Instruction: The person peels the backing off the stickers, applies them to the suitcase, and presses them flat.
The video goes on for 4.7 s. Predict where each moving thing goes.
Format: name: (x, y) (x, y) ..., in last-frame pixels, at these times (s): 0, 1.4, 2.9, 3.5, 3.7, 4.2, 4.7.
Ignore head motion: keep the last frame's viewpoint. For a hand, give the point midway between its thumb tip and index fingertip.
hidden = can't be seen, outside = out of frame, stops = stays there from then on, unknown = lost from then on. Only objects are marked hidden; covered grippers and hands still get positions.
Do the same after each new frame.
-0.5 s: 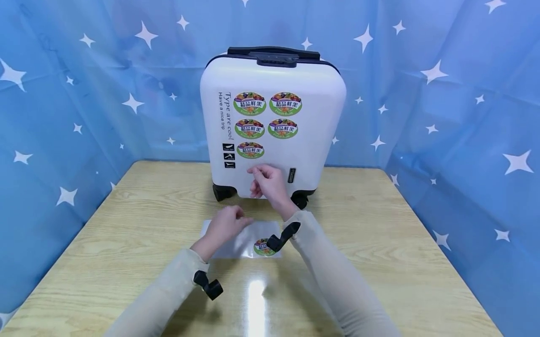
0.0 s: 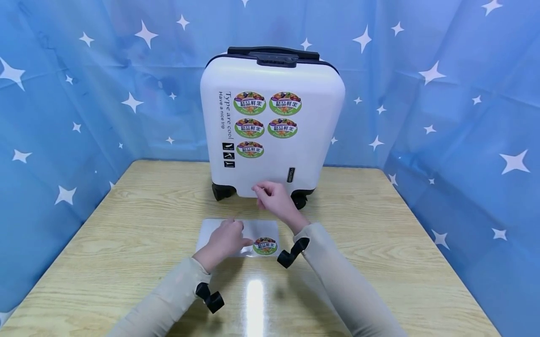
white sticker backing sheet: (240, 239) (238, 239) (252, 233) stops
left hand: (254, 241) (256, 253) (255, 235) (260, 231) (262, 231) stops
right hand: (259, 190) (279, 252) (275, 247) (269, 240) stops

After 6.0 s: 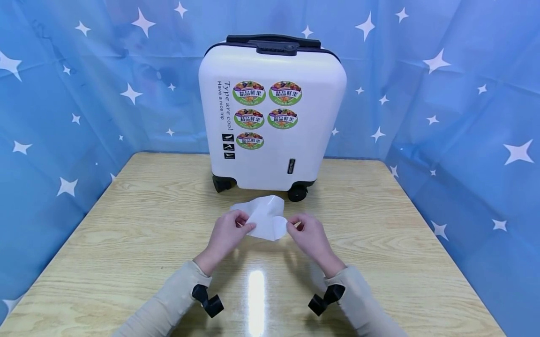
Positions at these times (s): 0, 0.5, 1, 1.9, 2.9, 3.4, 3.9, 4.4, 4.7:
oval fruit sticker: (280, 227) (288, 224) (289, 218) (275, 215) (275, 202) (272, 203) (272, 203) (271, 196) (272, 189)
white sticker backing sheet: (261, 216) (258, 217) (247, 222) (253, 233) stops
left hand: (259, 224) (255, 225) (255, 227) (270, 215) (276, 206) (271, 205) (267, 204) (265, 195) (266, 187)
right hand: (295, 225) (305, 221) (308, 218) (294, 214) (279, 210) (281, 210) (291, 204) (291, 199) (291, 192)

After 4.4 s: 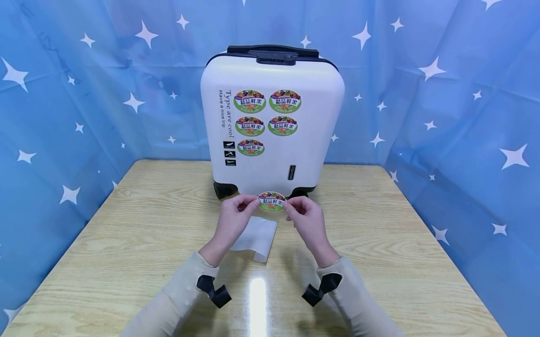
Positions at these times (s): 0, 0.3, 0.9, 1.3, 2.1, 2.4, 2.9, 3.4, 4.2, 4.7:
oval fruit sticker: (272, 201) (273, 194) (280, 178) (282, 169) (284, 155) (284, 152) (281, 149) stops
left hand: (266, 201) (267, 192) (273, 177) (275, 168) (278, 155) (279, 152) (277, 150) (277, 150) (271, 154) (278, 184)
right hand: (292, 204) (292, 197) (299, 180) (301, 171) (301, 157) (302, 153) (300, 151) (300, 149) (300, 158) (282, 145)

